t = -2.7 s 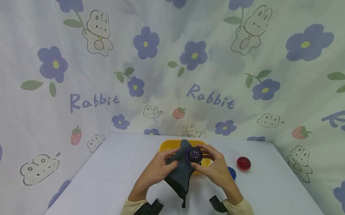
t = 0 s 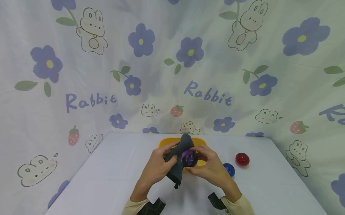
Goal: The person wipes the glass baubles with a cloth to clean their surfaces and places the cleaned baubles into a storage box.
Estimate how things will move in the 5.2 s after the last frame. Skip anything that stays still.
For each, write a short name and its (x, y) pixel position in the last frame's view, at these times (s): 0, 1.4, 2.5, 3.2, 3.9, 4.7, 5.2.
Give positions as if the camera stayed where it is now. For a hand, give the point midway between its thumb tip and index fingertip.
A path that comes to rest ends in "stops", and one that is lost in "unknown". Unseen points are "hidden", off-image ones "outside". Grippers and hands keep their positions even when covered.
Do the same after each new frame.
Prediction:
dark gray cloth: (178, 159) (180, 168) (180, 161) (178, 166) (180, 168) (178, 163) (175, 158)
right hand: (182, 161) (182, 157) (184, 158) (179, 162) (184, 153) (184, 159) (177, 165)

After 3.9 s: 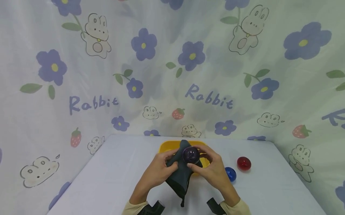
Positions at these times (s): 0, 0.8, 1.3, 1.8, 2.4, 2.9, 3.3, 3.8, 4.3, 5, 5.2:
dark gray cloth: (181, 171) (179, 165) (176, 160) (179, 170) (181, 168) (180, 165) (178, 162) (178, 170) (183, 172) (180, 166) (180, 163)
purple glass bauble: (191, 155) (191, 160) (184, 164) (187, 160) (194, 155) (193, 158) (190, 161) (187, 163) (191, 156) (194, 156) (193, 158)
right hand: (185, 156) (184, 162) (178, 168) (182, 161) (188, 156) (185, 159) (182, 163) (181, 164) (186, 157) (187, 156) (186, 159)

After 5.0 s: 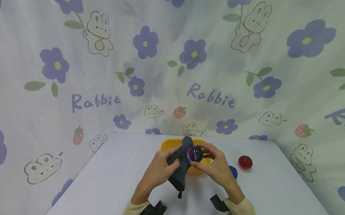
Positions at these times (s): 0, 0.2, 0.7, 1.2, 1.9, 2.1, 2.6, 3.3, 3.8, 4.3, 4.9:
dark gray cloth: (181, 164) (181, 161) (178, 161) (181, 168) (181, 163) (181, 163) (181, 161) (180, 168) (181, 169) (178, 169) (177, 172)
purple glass bauble: (195, 155) (194, 156) (188, 160) (190, 155) (194, 154) (193, 155) (191, 159) (189, 160) (190, 158) (191, 160) (192, 161)
right hand: (188, 154) (187, 157) (182, 162) (185, 156) (187, 155) (187, 155) (184, 160) (183, 161) (184, 159) (185, 162) (187, 163)

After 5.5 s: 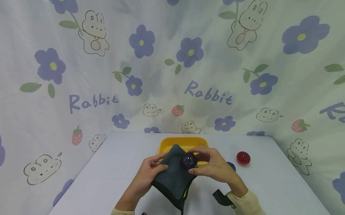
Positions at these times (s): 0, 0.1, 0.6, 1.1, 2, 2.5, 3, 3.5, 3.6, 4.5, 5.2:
dark gray cloth: (174, 176) (172, 177) (165, 183) (158, 187) (153, 189) stops
purple glass bauble: (189, 161) (189, 160) (190, 154) (190, 150) (186, 142) (181, 142) (176, 144) (173, 147) (173, 148) (173, 154) (172, 154)
left hand: (163, 161) (161, 162) (151, 170) (142, 175) (136, 179) (136, 179) (136, 180) (137, 180) stops
right hand: (183, 162) (183, 161) (184, 157) (185, 151) (182, 144) (175, 144) (170, 145) (167, 148) (167, 149) (167, 155) (166, 155)

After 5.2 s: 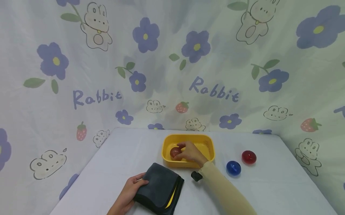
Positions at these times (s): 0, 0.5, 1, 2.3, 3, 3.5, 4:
right hand: (170, 153) (178, 147) (203, 139) (256, 146) (247, 160) (243, 157) (242, 154)

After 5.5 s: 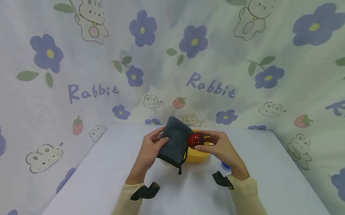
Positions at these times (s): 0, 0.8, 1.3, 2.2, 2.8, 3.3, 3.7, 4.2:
dark gray cloth: (175, 142) (180, 141) (180, 153) (179, 151) (178, 146) (177, 149) (183, 153) (182, 153)
red glass bauble: (196, 141) (188, 143) (187, 142) (190, 138) (189, 143) (186, 146) (188, 143) (188, 140)
left hand: (162, 133) (176, 140) (174, 140) stops
right hand: (190, 141) (181, 146) (181, 143) (185, 138) (182, 144) (181, 148) (182, 145) (182, 142)

